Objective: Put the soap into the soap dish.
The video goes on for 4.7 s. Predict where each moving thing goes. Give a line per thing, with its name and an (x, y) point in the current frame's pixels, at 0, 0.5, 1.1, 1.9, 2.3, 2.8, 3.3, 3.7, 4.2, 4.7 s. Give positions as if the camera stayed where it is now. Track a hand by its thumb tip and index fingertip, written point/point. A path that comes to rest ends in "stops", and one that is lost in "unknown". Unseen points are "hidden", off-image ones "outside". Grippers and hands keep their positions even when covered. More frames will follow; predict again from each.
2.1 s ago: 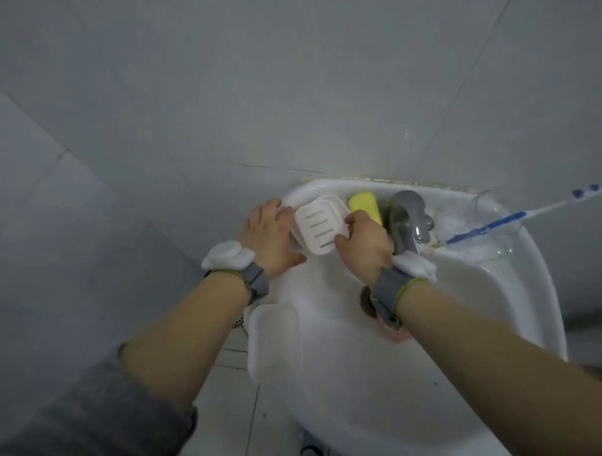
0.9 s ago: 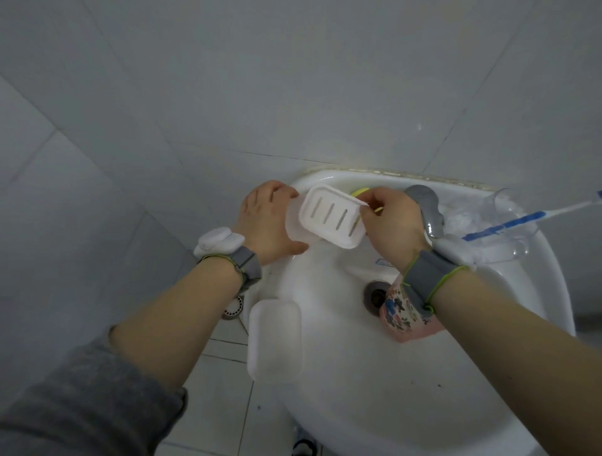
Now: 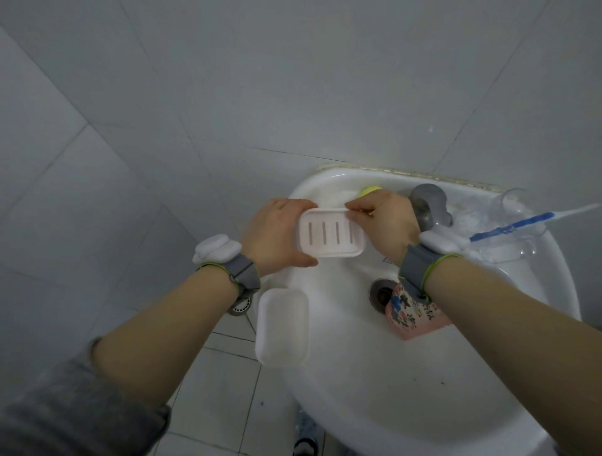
white slotted soap dish tray: (331, 232) (329, 229) (332, 236) (323, 242) (327, 241) (329, 237) (326, 233) (336, 234) (337, 228) (332, 217)
white soap dish base: (325, 249) (327, 248) (331, 256) (323, 262) (326, 262) (328, 257) (325, 254) (335, 255) (337, 248) (334, 234)
left hand: (316, 262)/(313, 206) (315, 261)/(310, 206) (314, 235)/(309, 210) (290, 226)/(290, 223) (292, 223)/(293, 222) (297, 218)/(296, 222) (295, 216)/(300, 223) (310, 224)/(314, 203) (326, 257)/(313, 198) (325, 240)/(306, 199)
right hand: (351, 210)/(347, 203) (355, 214)/(350, 199) (357, 218)/(354, 205) (350, 218)/(342, 212) (354, 217)/(345, 211) (357, 214)/(351, 211) (348, 215)/(343, 210) (357, 220)/(356, 216) (357, 214)/(356, 211) (383, 203)/(382, 191)

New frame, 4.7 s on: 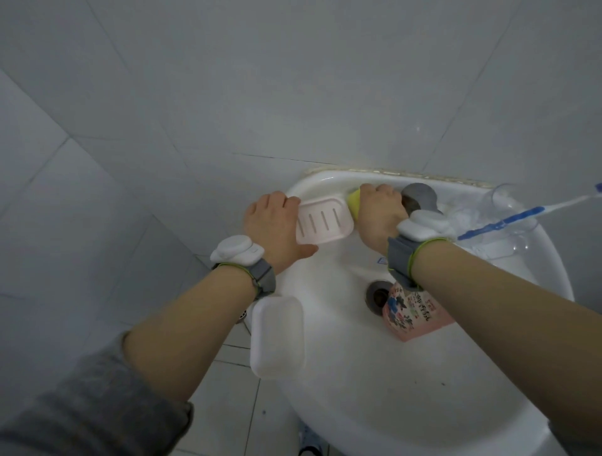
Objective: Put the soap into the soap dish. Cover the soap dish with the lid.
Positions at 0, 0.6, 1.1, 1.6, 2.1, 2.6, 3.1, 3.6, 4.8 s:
white slotted soap dish tray: (323, 221) (325, 213) (329, 214) (326, 222) (321, 226) (314, 231) (332, 229) stops
white soap dish base: (325, 238) (327, 232) (331, 233) (329, 236) (322, 238) (309, 241) (332, 236) stops
yellow soap bar: (355, 201) (354, 199) (347, 201) (340, 204) (325, 218) (314, 225) (331, 222) stops
translucent white soap dish lid: (277, 337) (277, 337) (277, 337) (277, 337) (277, 337) (277, 337) (277, 337) (278, 339) (309, 203)
left hand: (317, 245)/(296, 204) (318, 238)/(298, 192) (325, 240)/(302, 195) (326, 248)/(302, 203) (317, 245)/(296, 209) (294, 243)/(279, 214) (271, 297)/(254, 267) (259, 329)/(246, 307) (321, 229)/(291, 171)
right hand: (373, 204)/(372, 192) (366, 212)/(370, 199) (373, 196)/(372, 186) (360, 211)/(343, 190) (349, 221)/(317, 198) (320, 228)/(301, 202) (285, 303)/(292, 275) (300, 317)/(291, 294) (316, 210)/(316, 155)

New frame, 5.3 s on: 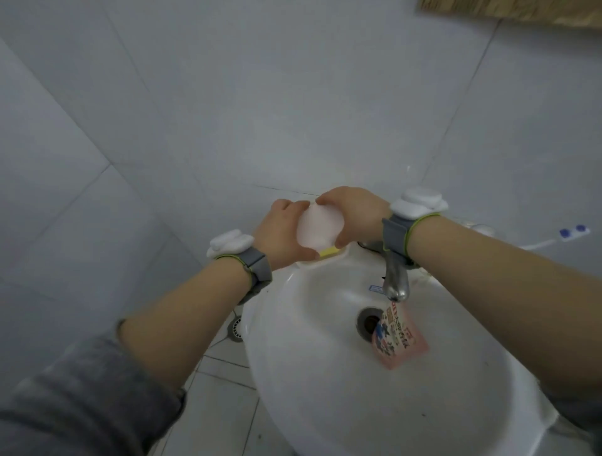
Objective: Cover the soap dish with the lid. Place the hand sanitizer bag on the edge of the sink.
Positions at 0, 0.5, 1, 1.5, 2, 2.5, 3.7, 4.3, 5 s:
translucent white soap dish lid: (319, 227) (323, 238) (324, 239) (324, 241) (324, 239) (323, 241) (322, 242) (332, 239) (329, 242)
left hand: (321, 254)/(307, 200) (325, 262)/(309, 219) (321, 263)/(308, 223) (320, 264)/(308, 227) (320, 263)/(307, 224) (320, 263)/(307, 223) (319, 264)/(303, 218) (330, 253)/(315, 214) (379, 267)/(375, 232)
right hand: (335, 243)/(316, 197) (337, 253)/(324, 217) (338, 256)/(324, 218) (339, 259)/(323, 223) (338, 256)/(323, 221) (338, 259)/(322, 220) (338, 259)/(320, 213) (344, 254)/(332, 205) (410, 286)/(418, 287)

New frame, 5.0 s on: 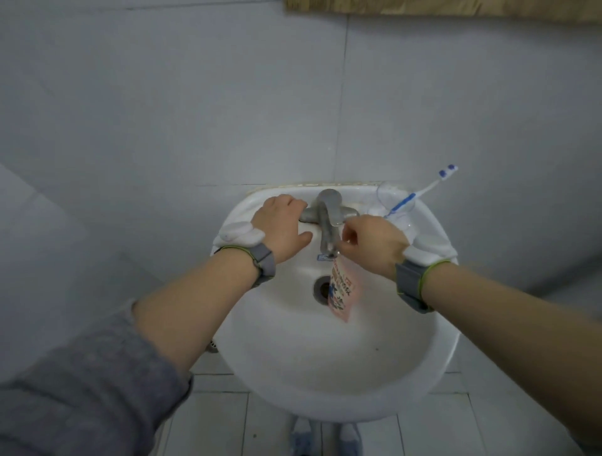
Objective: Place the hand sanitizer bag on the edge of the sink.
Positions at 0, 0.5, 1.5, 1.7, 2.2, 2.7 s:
pink hand sanitizer pouch: (342, 289) (342, 289) (404, 277) (428, 264) (446, 217) (430, 202)
left hand: (310, 230)/(303, 203) (336, 233)/(333, 216) (383, 227)/(389, 195) (387, 223)/(393, 198) (386, 234)/(387, 208) (381, 232)/(379, 210)
right hand: (337, 239)/(345, 240) (353, 272)/(360, 278) (420, 248)/(428, 264) (452, 228)/(450, 242) (481, 189)/(468, 204) (468, 188)/(456, 199)

